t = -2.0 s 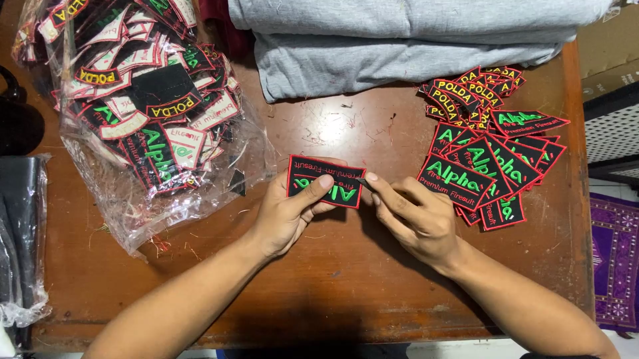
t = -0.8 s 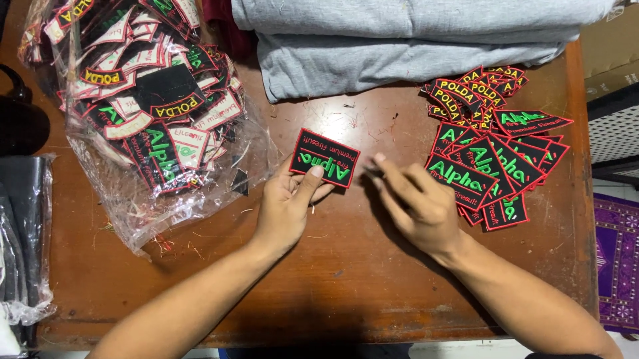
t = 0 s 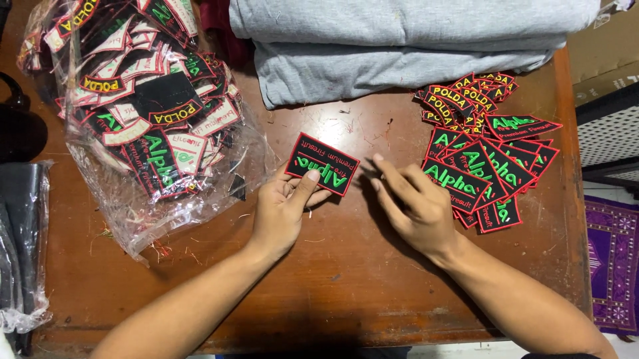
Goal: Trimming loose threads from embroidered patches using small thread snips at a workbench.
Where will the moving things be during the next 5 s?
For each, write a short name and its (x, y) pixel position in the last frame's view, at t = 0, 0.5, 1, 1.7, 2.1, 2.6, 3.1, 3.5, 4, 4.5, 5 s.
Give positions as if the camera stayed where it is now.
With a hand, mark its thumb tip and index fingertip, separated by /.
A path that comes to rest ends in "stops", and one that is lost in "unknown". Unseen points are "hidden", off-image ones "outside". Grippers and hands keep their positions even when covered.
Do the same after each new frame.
yellow-handled thread snips: (383, 177) (374, 190) (379, 185) (375, 188) (352, 226) (363, 216) (361, 237) (359, 239) (360, 238) (378, 195) (385, 195)
left hand: (316, 173)/(318, 158) (317, 173)/(319, 158) (316, 172)/(318, 159) (315, 171)/(317, 157) (313, 172)/(315, 157) (318, 172)/(319, 155) (318, 171)/(320, 159) (324, 174)/(326, 161) (321, 173)/(321, 161) (323, 180)/(322, 165) (324, 175)/(323, 176)
right hand: (377, 185)/(374, 165) (371, 192)/(362, 175) (373, 187)/(368, 169) (372, 191)/(365, 171) (353, 229)/(339, 218) (358, 216)/(346, 203) (355, 242)/(339, 220) (352, 235)/(338, 220) (357, 234)/(351, 225) (361, 205)/(374, 187) (370, 198)/(381, 182)

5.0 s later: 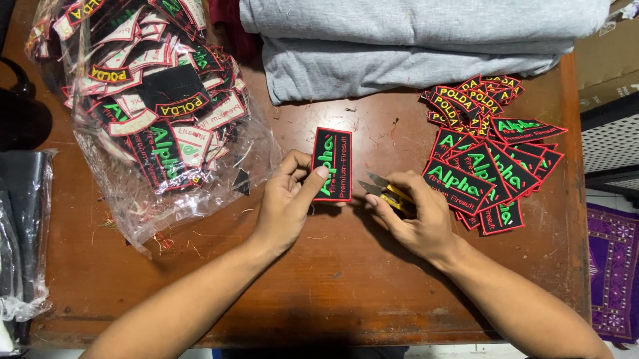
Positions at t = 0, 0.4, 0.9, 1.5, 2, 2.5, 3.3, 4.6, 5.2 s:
black Alpha patch with red border: (332, 165) (344, 171) stops
left hand: (330, 172)/(328, 173) (329, 173)/(328, 167) (332, 175)/(341, 167) (332, 176)/(342, 177) (336, 178)/(345, 174) (337, 179)/(346, 177) (334, 179)/(347, 170) (345, 191)/(353, 178) (344, 193)/(353, 182)
right hand: (375, 196)/(386, 181) (369, 198)/(369, 178) (369, 200)/(365, 178) (368, 201)/(365, 179) (368, 200)/(363, 177) (368, 200)/(363, 178) (371, 196)/(368, 178) (372, 196)/(371, 179) (373, 198)/(365, 185)

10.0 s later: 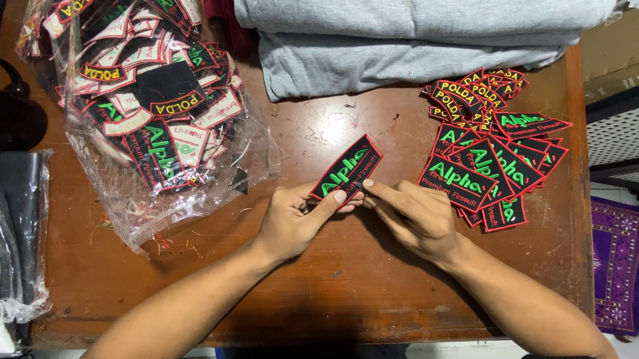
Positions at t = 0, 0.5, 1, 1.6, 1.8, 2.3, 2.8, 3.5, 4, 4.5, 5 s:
left hand: (346, 194)/(355, 191) (344, 191)/(353, 187) (345, 194)/(353, 190) (345, 193)/(354, 189) (346, 193)/(355, 189) (346, 195)/(354, 192) (347, 196)/(355, 192) (339, 190)/(346, 172) (344, 186)/(351, 185) (349, 189)/(357, 190) (344, 189)/(354, 185)

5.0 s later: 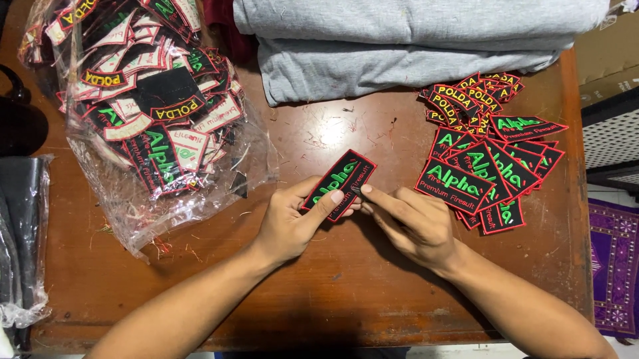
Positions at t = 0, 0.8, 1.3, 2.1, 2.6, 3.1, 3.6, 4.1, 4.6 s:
yellow-handled thread snips: (380, 207) (379, 210) (378, 211) (378, 212) (379, 209) (378, 207) (372, 210) (378, 204) (377, 191)
left hand: (343, 192)/(352, 188) (341, 190)/(348, 192) (342, 193)/(348, 196) (344, 194)/(350, 202) (341, 192)/(348, 195) (336, 184)/(344, 176) (339, 191)/(346, 187) (340, 190)/(348, 186) (339, 190)/(337, 197)

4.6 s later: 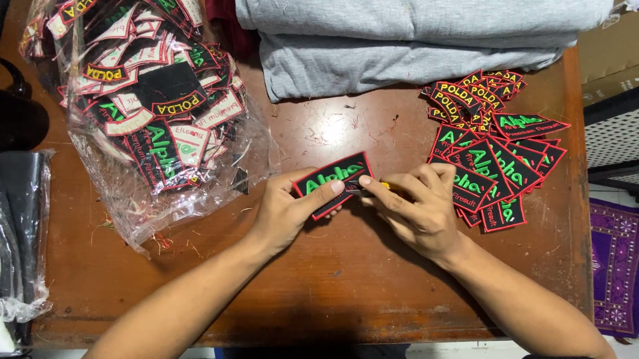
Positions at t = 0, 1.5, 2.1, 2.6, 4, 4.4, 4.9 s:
left hand: (341, 187)/(339, 194) (338, 182)/(335, 201) (337, 182)/(334, 197) (337, 186)/(337, 198) (341, 186)/(341, 204) (335, 183)/(337, 201) (339, 187)/(338, 208)
right hand: (372, 197)/(361, 180) (378, 201)/(362, 192) (372, 199)/(362, 182) (371, 200)/(360, 186) (372, 200)/(359, 189) (374, 199)/(358, 185) (371, 202)/(358, 190)

